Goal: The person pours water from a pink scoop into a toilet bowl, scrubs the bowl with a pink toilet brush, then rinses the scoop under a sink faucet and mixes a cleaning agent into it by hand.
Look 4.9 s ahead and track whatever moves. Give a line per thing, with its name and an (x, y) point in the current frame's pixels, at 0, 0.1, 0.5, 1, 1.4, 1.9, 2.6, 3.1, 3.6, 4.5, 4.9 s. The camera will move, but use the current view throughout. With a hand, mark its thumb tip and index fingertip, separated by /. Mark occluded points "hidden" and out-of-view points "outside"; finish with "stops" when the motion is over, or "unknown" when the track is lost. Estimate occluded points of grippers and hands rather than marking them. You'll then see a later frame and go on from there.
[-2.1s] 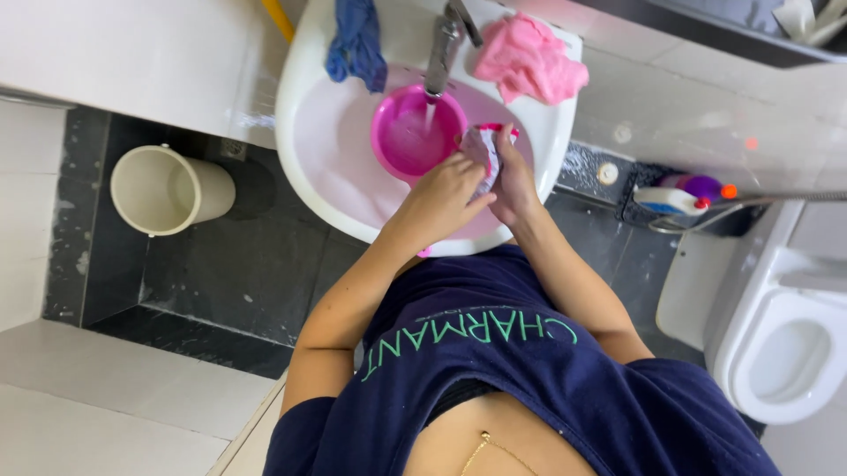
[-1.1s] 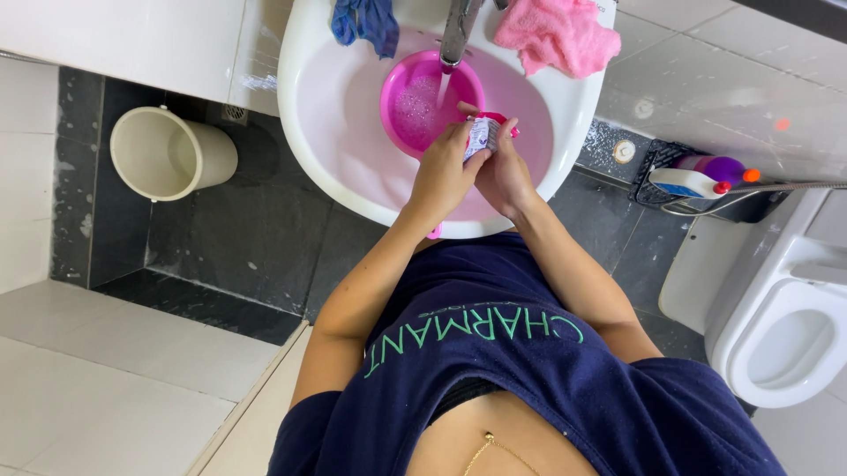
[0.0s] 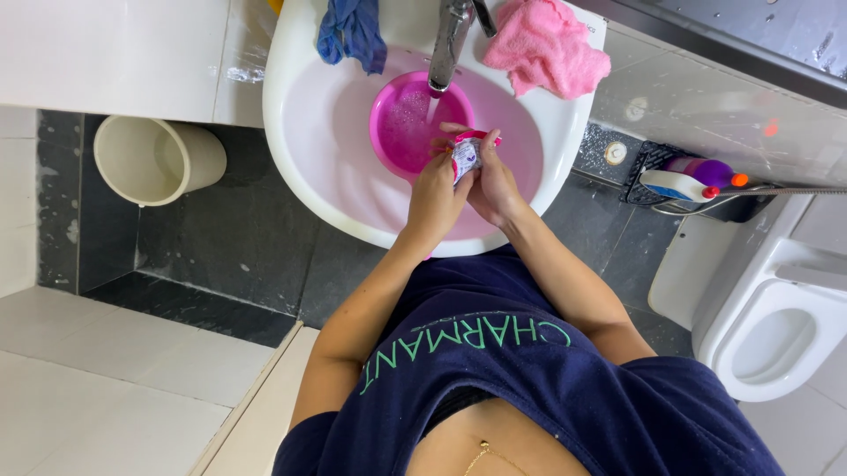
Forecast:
pink and white detergent sachet: (466, 153) (466, 155) (464, 155) (456, 138) (463, 123) (359, 29) outside stops
left hand: (474, 171)/(468, 158) (470, 169)/(467, 158) (473, 161)/(463, 155) (464, 144)/(453, 143) (463, 136)/(449, 128) (384, 64)/(373, 46) (383, 31)/(379, 23) (438, 91)/(442, 82) (439, 85)/(446, 89) (449, 87)/(449, 99) (430, 70)/(438, 82)
right hand: (499, 127)/(444, 128) (496, 129)/(443, 129) (489, 121)/(446, 121) (467, 136)/(462, 132) (487, 109)/(481, 110) (485, 93)/(472, 94) (534, 82)/(520, 82) (525, 113)/(509, 114) (511, 106)/(497, 109) (517, 95)/(503, 97) (519, 94)/(504, 98)

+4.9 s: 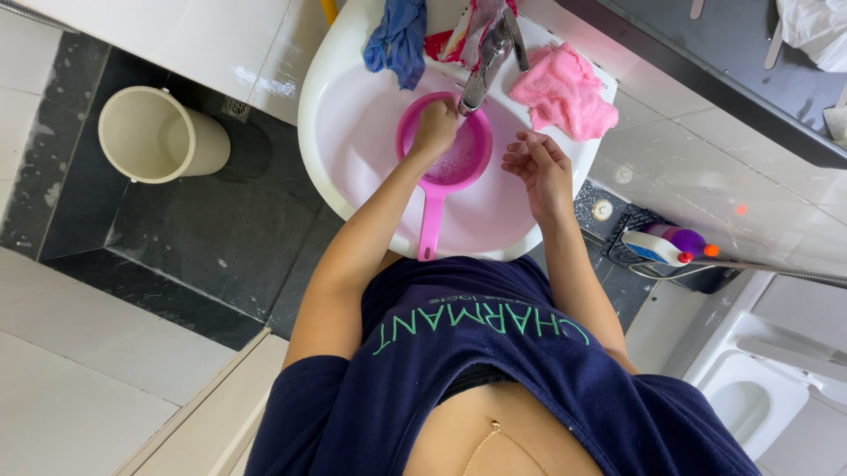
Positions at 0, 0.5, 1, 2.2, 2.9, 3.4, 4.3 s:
pink plastic scoop: (445, 152) (445, 152) (445, 152) (445, 152) (445, 152) (446, 153) (441, 135)
left hand: (454, 105)/(458, 116) (461, 130)/(465, 133) (440, 167)/(448, 143) (443, 166)/(446, 163) (440, 163)/(449, 166) (409, 146)/(396, 112) (411, 130)/(399, 96)
right hand: (533, 136)/(520, 138) (531, 131)/(516, 131) (538, 123)/(525, 124) (506, 160)/(502, 158) (505, 162)/(497, 162) (440, 140)/(428, 114) (444, 159)/(446, 152)

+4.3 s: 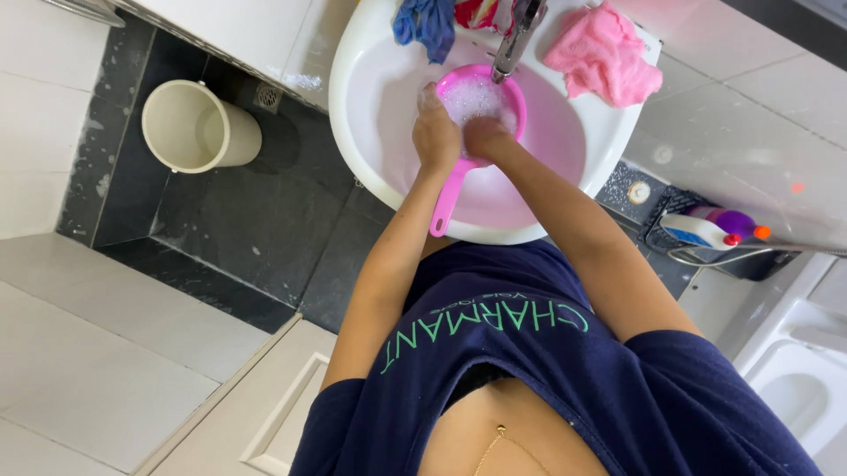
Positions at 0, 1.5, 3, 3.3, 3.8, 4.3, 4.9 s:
right hand: (474, 146)/(476, 139) (458, 165)/(461, 166) (448, 166)/(456, 160) (450, 169)/(452, 168) (461, 162)/(464, 158) (456, 160)/(461, 153) (456, 150)/(464, 149)

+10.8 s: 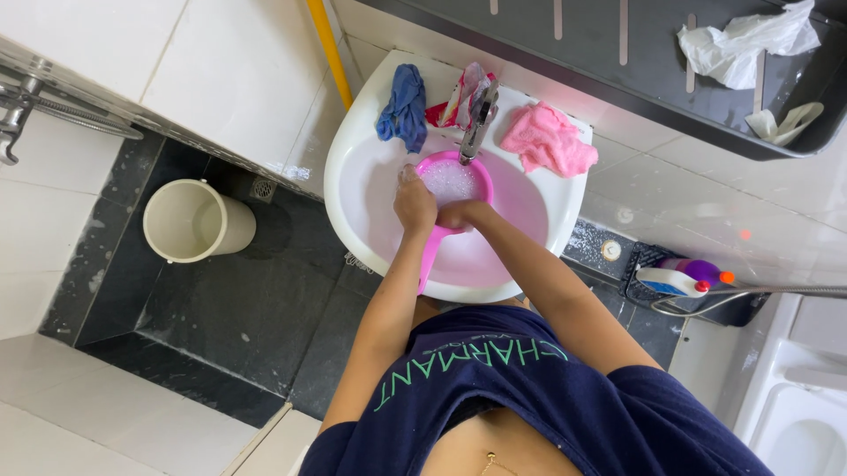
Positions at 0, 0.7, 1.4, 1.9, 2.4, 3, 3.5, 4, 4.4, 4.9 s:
right hand: (437, 226)/(444, 233) (439, 219)/(446, 222) (429, 220)/(434, 220) (421, 218)/(425, 217) (431, 224)/(435, 225) (425, 210)/(427, 210) (431, 229)/(432, 231) (427, 200)/(426, 201) (429, 217)/(431, 218) (430, 222)/(435, 224)

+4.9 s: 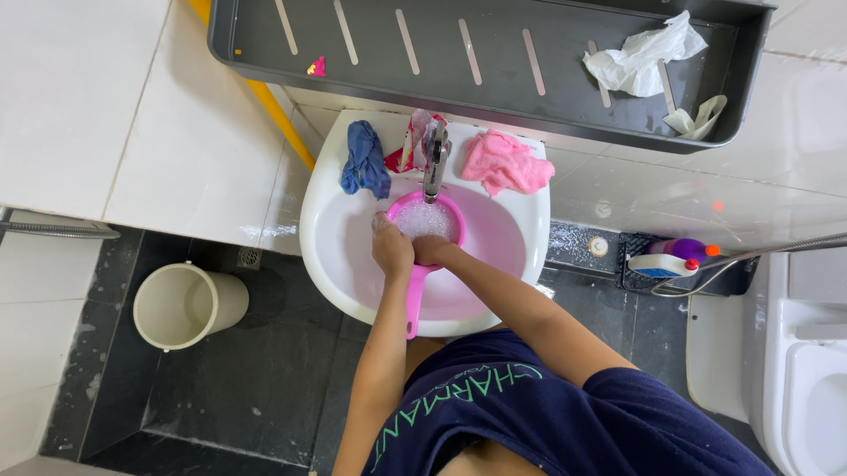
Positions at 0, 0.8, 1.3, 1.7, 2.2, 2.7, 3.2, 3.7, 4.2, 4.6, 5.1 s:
pink plastic scoop: (425, 229) (426, 227) (424, 229) (422, 231) (421, 232) (422, 233) (422, 234) (422, 234) (425, 233) (425, 245) (430, 261)
left hand: (396, 230)/(382, 212) (395, 229)/(382, 211) (398, 235)/(383, 215) (394, 233)/(381, 217) (399, 233)/(380, 217) (399, 235)/(380, 216) (398, 233)/(387, 210) (366, 247)/(361, 229) (435, 259)/(442, 267) (433, 276)/(423, 288) (421, 285)/(408, 299)
right hand: (412, 259)/(418, 259) (413, 257)/(413, 256) (421, 244)/(413, 236) (417, 241)/(412, 235) (418, 241)/(420, 233) (414, 235)/(414, 227) (467, 254)/(465, 248) (519, 219)/(513, 218) (510, 226)/(503, 227) (514, 232)/(506, 231) (457, 256)/(446, 257)

